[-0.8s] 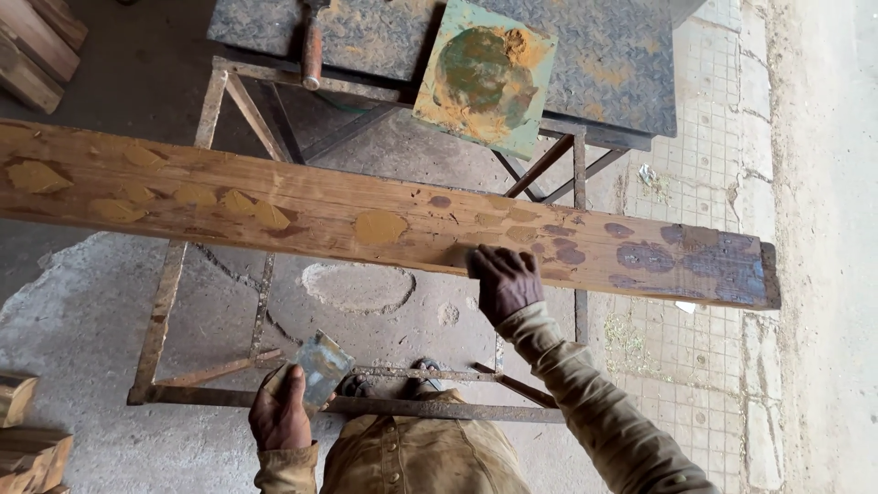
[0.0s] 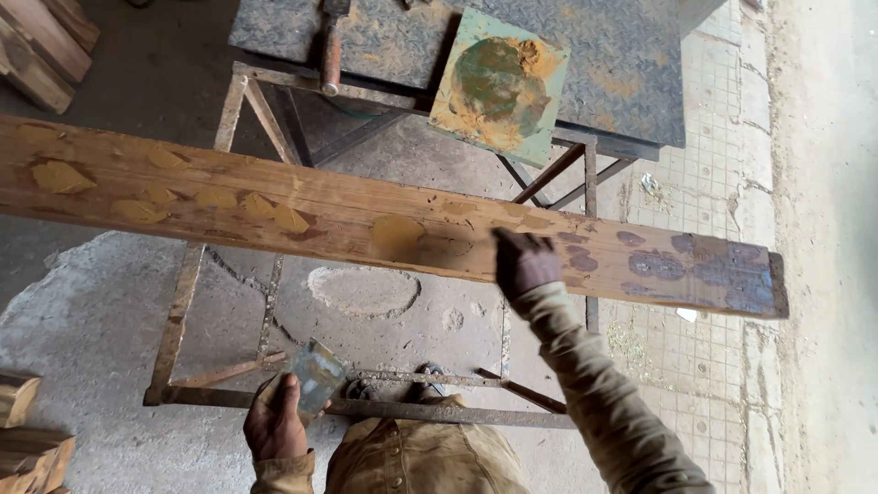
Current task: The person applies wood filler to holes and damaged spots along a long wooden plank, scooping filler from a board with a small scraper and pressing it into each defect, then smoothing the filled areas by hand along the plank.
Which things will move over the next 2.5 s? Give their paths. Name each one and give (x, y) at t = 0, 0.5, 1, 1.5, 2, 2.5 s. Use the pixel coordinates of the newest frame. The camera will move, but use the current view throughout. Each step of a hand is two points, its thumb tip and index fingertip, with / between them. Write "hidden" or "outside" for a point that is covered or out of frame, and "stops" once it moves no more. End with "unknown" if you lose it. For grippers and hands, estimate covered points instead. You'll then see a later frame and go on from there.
grey metal scraper plate smeared with filler: (314, 377) (320, 372) (317, 375) (342, 362) (357, 364) (369, 367)
small dark scraper blade: (498, 239) (542, 262) (496, 257) (531, 293) (570, 281) (596, 299)
left hand: (290, 379)/(292, 376) (296, 372)/(295, 368) (297, 372)/(300, 374) (320, 360)/(322, 354) (339, 359)/(343, 355) (350, 360)/(352, 358)
right hand: (504, 242)/(492, 230) (546, 268)/(542, 256) (500, 262)/(492, 247) (550, 299)/(545, 287) (569, 307)/(577, 278) (596, 302)/(591, 288)

